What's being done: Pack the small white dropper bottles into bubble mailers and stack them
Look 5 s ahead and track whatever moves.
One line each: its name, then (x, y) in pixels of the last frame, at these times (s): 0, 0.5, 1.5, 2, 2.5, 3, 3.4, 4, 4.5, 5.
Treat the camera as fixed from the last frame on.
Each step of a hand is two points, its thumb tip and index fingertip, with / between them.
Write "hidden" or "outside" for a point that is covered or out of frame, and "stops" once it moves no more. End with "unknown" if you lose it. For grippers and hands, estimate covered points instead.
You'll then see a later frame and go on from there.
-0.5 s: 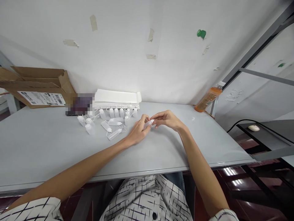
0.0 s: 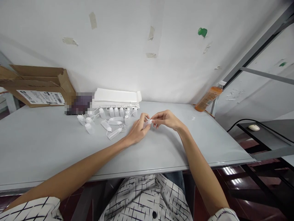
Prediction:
left hand: (150, 124)/(149, 120) (149, 123)/(149, 116) (151, 125)/(152, 118) (153, 121)/(152, 122) (152, 123)/(150, 128) (149, 123)/(150, 123) (151, 121)/(149, 127) (152, 120)/(148, 126) (150, 121)/(149, 124) (150, 125)/(146, 122)
right hand: (152, 122)/(151, 123) (149, 116)/(153, 125) (149, 118)/(155, 126) (153, 118)/(154, 122) (152, 118)/(158, 124) (150, 116)/(159, 123) (150, 116)/(159, 123) (151, 114)/(158, 122) (152, 112)/(155, 119) (154, 111)/(153, 113)

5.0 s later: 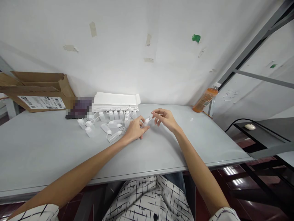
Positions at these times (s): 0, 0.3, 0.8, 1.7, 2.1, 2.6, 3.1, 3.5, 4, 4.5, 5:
small white dropper bottle: (146, 123) (146, 124) (146, 125) (146, 125) (146, 125) (149, 123) (137, 122) (133, 120) stops
white bubble mailer: (117, 99) (117, 99) (117, 99) (117, 99) (117, 99) (117, 99) (117, 99) (117, 99) (117, 99) (118, 98) (152, 85)
left hand: (149, 127)/(145, 124) (150, 127)/(145, 124) (151, 127)/(146, 125) (150, 128)/(146, 125) (151, 128)/(147, 125) (153, 126)/(148, 122) (122, 97)/(121, 102) (122, 97)/(122, 103) (120, 97)/(120, 103) (119, 95)/(120, 103) (131, 104)/(129, 113)
right hand: (152, 113)/(152, 115) (151, 115)/(153, 116) (149, 116)/(153, 118) (149, 116)/(153, 119) (150, 115)/(152, 118) (151, 115)/(153, 119) (137, 116)/(138, 119) (132, 115)/(134, 117) (140, 95)/(143, 102) (141, 98)/(143, 100) (171, 92)/(176, 94)

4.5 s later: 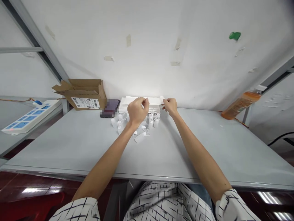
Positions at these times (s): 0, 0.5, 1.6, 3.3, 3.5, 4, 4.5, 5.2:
small white dropper bottle: (156, 123) (156, 123) (156, 123) (156, 123) (156, 123) hidden hidden (186, 116)
white bubble mailer: (142, 101) (178, 89) (189, 122) (200, 98) (169, 88) (135, 110) (141, 111) (146, 131)
left hand: (147, 99)/(147, 106) (162, 108)/(158, 117) (190, 132)/(200, 120) (201, 108)/(205, 91) (181, 95)/(183, 77) (148, 114)/(148, 103) (151, 116)/(153, 104) (158, 135)/(158, 125)
right hand: (163, 101)/(166, 103) (199, 96)/(206, 98) (199, 131)/(205, 121) (282, 107)/(263, 121) (273, 97)/(249, 112) (158, 123)/(160, 121) (160, 120)/(160, 122) (195, 110)/(195, 114)

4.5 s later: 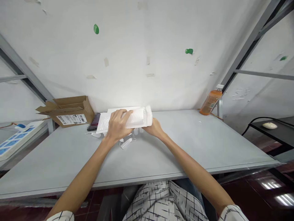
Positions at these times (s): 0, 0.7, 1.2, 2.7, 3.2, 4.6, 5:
small white dropper bottle: hidden (165, 118) (158, 127) hidden hidden hidden hidden
white bubble mailer: (125, 119) (133, 137) (131, 134) (132, 133) (132, 135) stops
small white dropper bottle: hidden hidden hidden hidden hidden (145, 123) (158, 119)
left hand: (133, 122)/(133, 111) (142, 139)/(142, 130) (142, 137)/(141, 128) (144, 136)/(142, 127) (142, 137)/(142, 130) stops
right hand: (143, 125)/(144, 126) (171, 112)/(172, 115) (160, 126)/(162, 126) (158, 121)/(156, 121) (150, 120)/(148, 122) (149, 122)/(147, 120) (160, 114)/(159, 111)

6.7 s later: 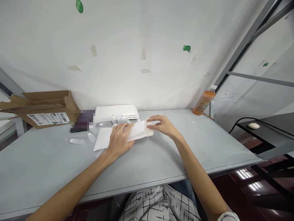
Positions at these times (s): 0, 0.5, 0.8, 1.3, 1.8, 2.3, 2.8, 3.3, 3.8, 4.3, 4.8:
white bubble mailer: (124, 134) (123, 133) (128, 128) (132, 124) (146, 126) (149, 149) (147, 149) (144, 149) (151, 124) (159, 113) (159, 113)
left hand: (134, 135)/(134, 125) (133, 133)/(133, 122) (138, 133)/(132, 117) (126, 116)/(127, 114) (142, 116)/(142, 114) (141, 120)/(141, 118) (137, 120)/(139, 117) (140, 120)/(140, 116) (139, 118)/(139, 114) (139, 119)/(140, 118) (140, 121)/(142, 122)
right hand: (147, 126)/(145, 123) (145, 126)/(144, 119) (149, 119)/(146, 117) (153, 107)/(154, 111) (160, 107)/(159, 104) (150, 120)/(147, 118) (153, 119)/(150, 118) (148, 122)/(147, 117) (168, 110)/(170, 111) (174, 112)/(176, 111) (170, 114)/(172, 111)

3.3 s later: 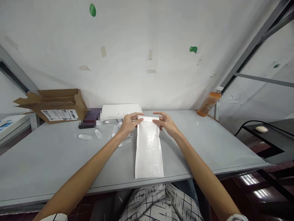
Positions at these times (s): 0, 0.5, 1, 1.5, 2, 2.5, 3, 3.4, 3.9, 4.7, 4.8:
white bubble mailer: (149, 147) (157, 123) (164, 113) (163, 113) (163, 109) (161, 110) stops
left hand: (146, 119)/(145, 115) (145, 117)/(144, 113) (144, 118)/(145, 117) (146, 120)/(147, 121) (146, 121)/(147, 122) (146, 122)/(147, 124) (146, 122)/(147, 124) (142, 118)/(143, 119) (117, 104)/(119, 107) (114, 108)/(117, 107) (113, 107)/(116, 105)
right hand: (153, 121)/(152, 117) (173, 110)/(175, 111) (178, 113)/(181, 112) (175, 115)/(177, 112) (178, 106)/(178, 106) (173, 105)/(174, 107) unknown

